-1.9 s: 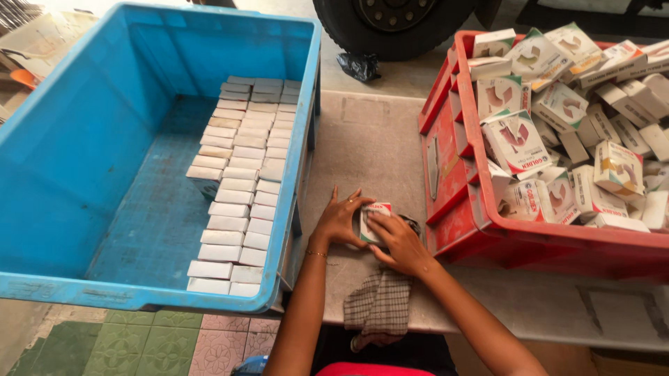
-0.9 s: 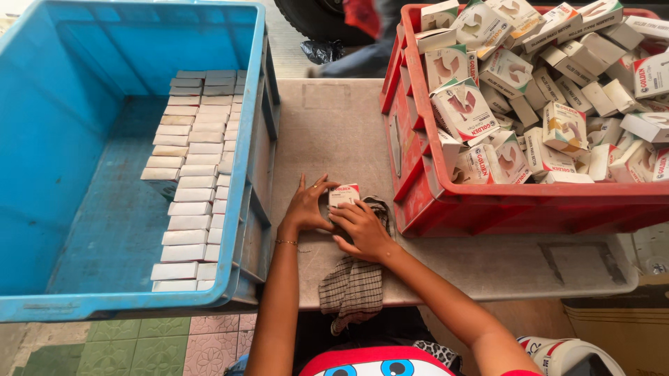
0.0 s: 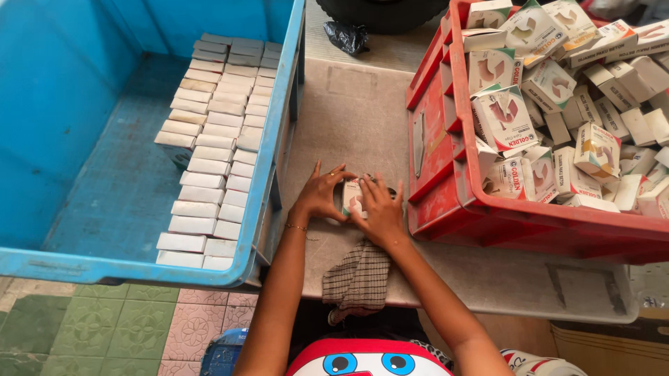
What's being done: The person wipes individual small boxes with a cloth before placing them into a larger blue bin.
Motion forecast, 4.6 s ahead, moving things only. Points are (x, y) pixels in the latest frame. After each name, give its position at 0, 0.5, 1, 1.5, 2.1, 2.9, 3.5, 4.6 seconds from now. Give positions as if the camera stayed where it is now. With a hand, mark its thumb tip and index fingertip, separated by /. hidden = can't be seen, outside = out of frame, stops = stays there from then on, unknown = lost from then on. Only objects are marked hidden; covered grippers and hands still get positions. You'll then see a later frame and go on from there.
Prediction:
small white printed box: (356, 198) (360, 199) (360, 197) (358, 198) (360, 196) (360, 199) (357, 191) (359, 185)
left hand: (349, 224)/(355, 179) (351, 227)/(356, 179) (346, 223)/(357, 179) (349, 224)/(356, 178) (350, 230)/(356, 177) (352, 228)/(359, 179) (350, 221)/(356, 173) (348, 208)/(352, 167)
right hand: (350, 209)/(360, 182) (360, 238)/(362, 210) (339, 241)/(346, 211) (343, 211)/(361, 185) (337, 217)/(348, 188) (366, 220)/(368, 197) (350, 202)/(361, 179) (335, 219)/(342, 192)

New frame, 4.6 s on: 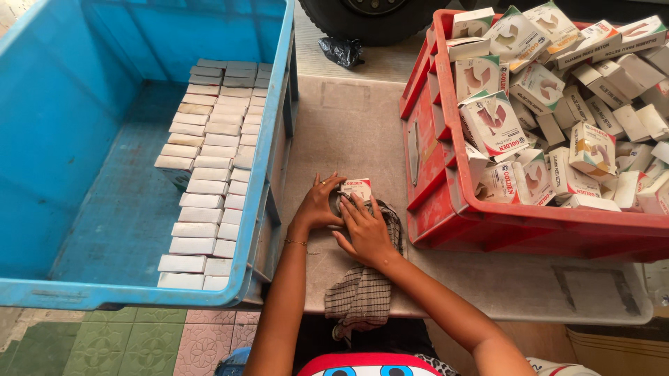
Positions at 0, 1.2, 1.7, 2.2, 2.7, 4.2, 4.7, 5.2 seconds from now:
left hand: (345, 221)/(348, 180) (359, 221)/(356, 170) (350, 218)/(347, 175) (351, 220)/(346, 174) (352, 221)/(349, 173) (362, 219)/(357, 170) (342, 231)/(340, 178) (344, 231)/(345, 181)
right hand: (333, 233)/(339, 205) (363, 221)/(360, 204) (346, 206)/(347, 183) (344, 229)/(344, 199) (352, 210)/(353, 183) (351, 221)/(349, 196) (354, 223)/(355, 204) (341, 232)/(341, 206)

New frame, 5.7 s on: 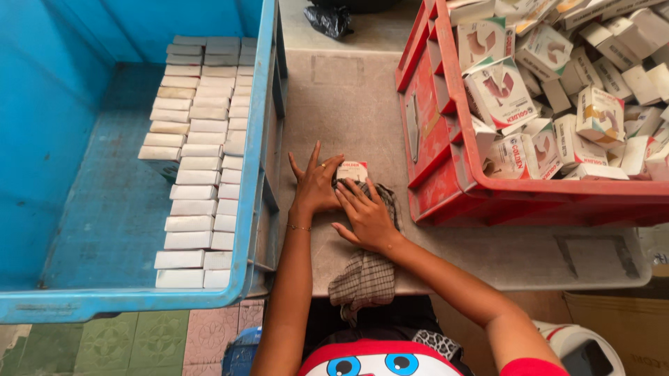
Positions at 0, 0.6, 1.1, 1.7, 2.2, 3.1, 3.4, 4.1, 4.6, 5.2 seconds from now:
small white printed box: (351, 180) (352, 178) (352, 177) (352, 177) (349, 175) (351, 176) (351, 176) (350, 162) (355, 174) (356, 183)
left hand: (349, 205)/(342, 159) (347, 200)/(343, 157) (351, 205)/(342, 156) (347, 203)/(343, 157) (348, 200)/(341, 158) (351, 204)/(343, 156) (351, 205)/(343, 156) (363, 192)/(344, 129) (366, 205)/(358, 147) (367, 206)/(359, 156)
right hand: (331, 224)/(335, 192) (331, 226)/(334, 192) (348, 212)/(352, 187) (339, 204)/(346, 172) (342, 182)/(345, 159) (354, 206)/(353, 181) (350, 212)/(353, 187) (369, 189)/(362, 181) (366, 187)/(359, 177) (365, 192)/(359, 167)

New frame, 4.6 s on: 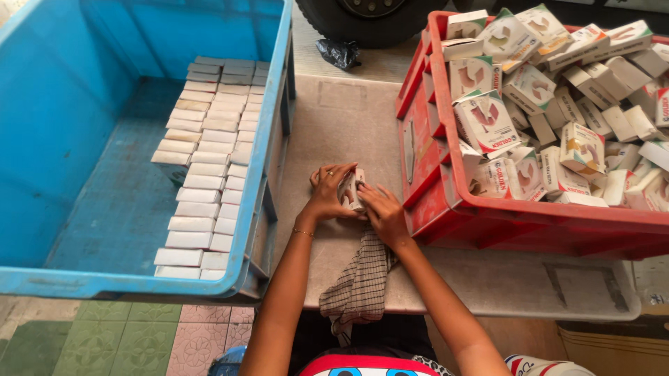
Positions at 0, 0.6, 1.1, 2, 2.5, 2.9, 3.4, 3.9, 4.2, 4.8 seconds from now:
small white printed box: (352, 190) (353, 199) (351, 192) (347, 192) (348, 187) (345, 187) (346, 185) (345, 184) (343, 185) (340, 175)
checkered cloth: (362, 274) (361, 278) (361, 280) (360, 273) (363, 272) (360, 278) (352, 278) (358, 268) (360, 257) (354, 269)
left hand: (361, 220)/(357, 165) (361, 220)/(357, 174) (354, 220)/(347, 171) (348, 215)/(344, 168) (349, 212)/(343, 168) (349, 210)/(342, 166) (350, 211)/(342, 167) (350, 209)/(341, 163) (349, 212)/(346, 162) (337, 173)/(312, 161)
right hand: (362, 202)/(356, 192) (361, 207)/(356, 183) (343, 214)/(340, 192) (351, 187)/(344, 178) (347, 183)/(346, 187) (347, 189)/(343, 179) (350, 192)/(337, 185) (349, 188)/(337, 178) (370, 178)/(370, 167) (354, 175)/(353, 163)

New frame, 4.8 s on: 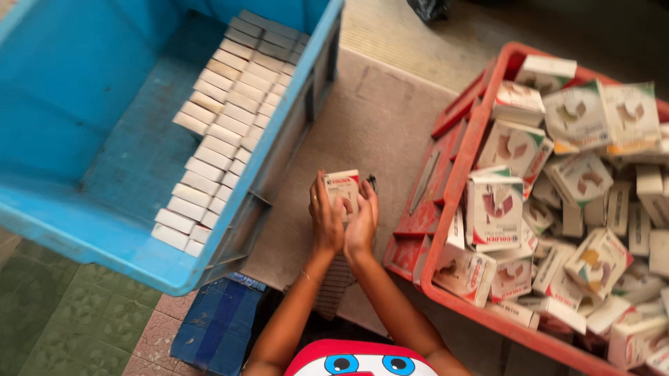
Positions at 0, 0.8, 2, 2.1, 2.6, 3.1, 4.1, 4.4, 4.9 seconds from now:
small white printed box: (343, 194) (151, 135) (197, 125) (189, 124) (180, 146) stops
left hand: (335, 200)/(319, 174) (49, 104)/(99, 95) (163, 102)/(178, 120) (156, 93)/(180, 115) (253, 272)/(268, 183) outside/(642, 205) outside outside outside/(656, 179)
right hand: (358, 198)/(364, 182) (162, 95)/(161, 110) (191, 130)/(211, 125) (174, 120)/(177, 93) (469, 241)/(468, 224) outside outside outside outside

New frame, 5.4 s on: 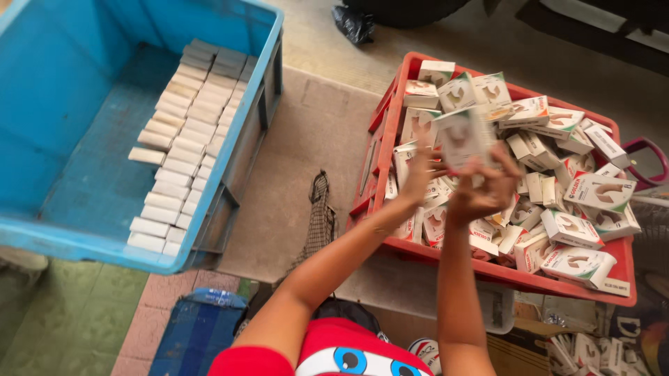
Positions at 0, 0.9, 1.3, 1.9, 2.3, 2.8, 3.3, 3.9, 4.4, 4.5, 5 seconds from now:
checkered cloth: (318, 225) (318, 225) (308, 248) (301, 246) (297, 258) (295, 259) (300, 253) (301, 252) (303, 251) (303, 255) (299, 254)
small white printed box: (462, 139) (291, 203) (297, 194) (297, 196) (300, 194) (302, 195) (302, 196) (303, 195) (303, 197) (302, 201) (308, 196)
left hand: (418, 142)/(445, 151) (290, 212)/(299, 225) (283, 220)/(274, 176) (294, 217)/(299, 176) (291, 216)/(296, 173) (291, 216)/(298, 175) (293, 217)/(300, 175) (290, 215)/(299, 177) (292, 218)/(300, 178) stops
right hand: (469, 157)/(470, 170) (279, 196)/(279, 181) (322, 184)/(322, 183) (307, 190)/(302, 187) (287, 223)/(290, 197) (297, 244)/(294, 202) (296, 226)/(303, 187) (290, 247)/(288, 206) (298, 221)/(300, 187) (290, 227)/(297, 191) (300, 248)/(298, 208)

